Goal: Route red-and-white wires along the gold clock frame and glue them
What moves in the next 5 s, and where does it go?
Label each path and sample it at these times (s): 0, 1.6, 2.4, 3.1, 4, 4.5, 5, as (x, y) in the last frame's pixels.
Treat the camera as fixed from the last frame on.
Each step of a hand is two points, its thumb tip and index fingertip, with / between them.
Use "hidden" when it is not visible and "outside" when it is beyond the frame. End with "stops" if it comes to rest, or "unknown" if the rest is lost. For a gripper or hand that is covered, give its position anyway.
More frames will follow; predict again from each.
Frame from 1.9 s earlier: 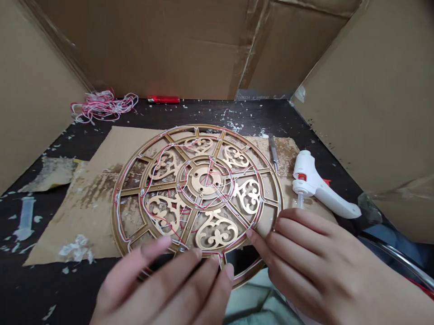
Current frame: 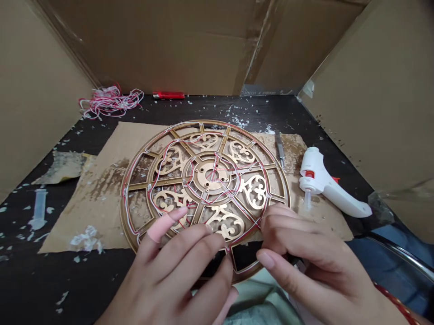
left hand: (226, 276)/(235, 268) (237, 263)/(253, 254) unknown
right hand: (261, 250)/(282, 281) (271, 234)/(256, 236) (282, 242)/(250, 249) (276, 229)/(253, 241) (268, 235)/(250, 244) (265, 229)/(247, 233) (266, 230)/(250, 235)

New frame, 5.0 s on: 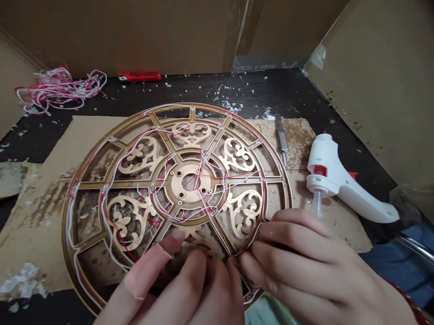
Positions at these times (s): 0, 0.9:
left hand: (212, 287)/(226, 273) (225, 302)/(235, 281)
right hand: (262, 265)/(241, 262) (269, 273)/(241, 267)

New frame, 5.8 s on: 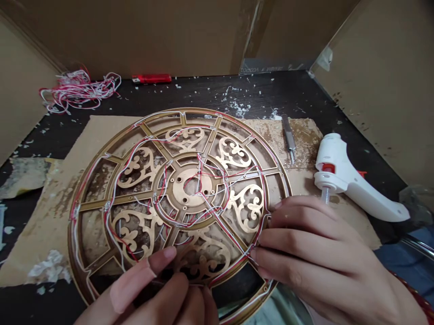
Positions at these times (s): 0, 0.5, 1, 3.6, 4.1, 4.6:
right hand: (276, 265)/(254, 259) (288, 273)/(250, 264) (287, 269)/(255, 266) (265, 255)/(264, 254) stops

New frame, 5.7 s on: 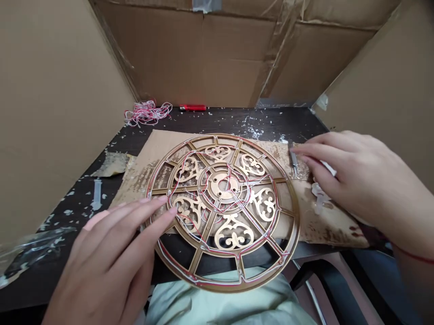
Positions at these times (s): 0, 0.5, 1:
round gold clock frame with red-and-white wires: (223, 197) (221, 197) (218, 186)
left hand: (146, 244)/(175, 214) (137, 232)/(155, 211) (190, 276)/(190, 254)
right hand: (306, 161)/(295, 154) (287, 315)/(255, 282) (305, 213)/(286, 185)

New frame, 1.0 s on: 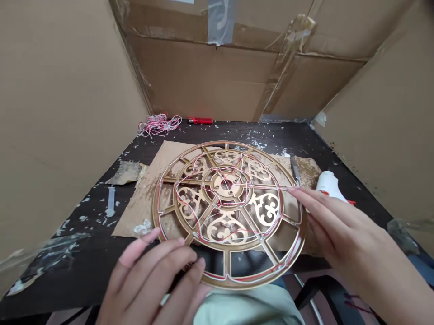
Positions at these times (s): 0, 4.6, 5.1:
round gold clock frame with red-and-white wires: (227, 197) (233, 189) (233, 189)
left hand: (202, 285)/(201, 263) (248, 230)/(254, 229) (248, 229)/(254, 231)

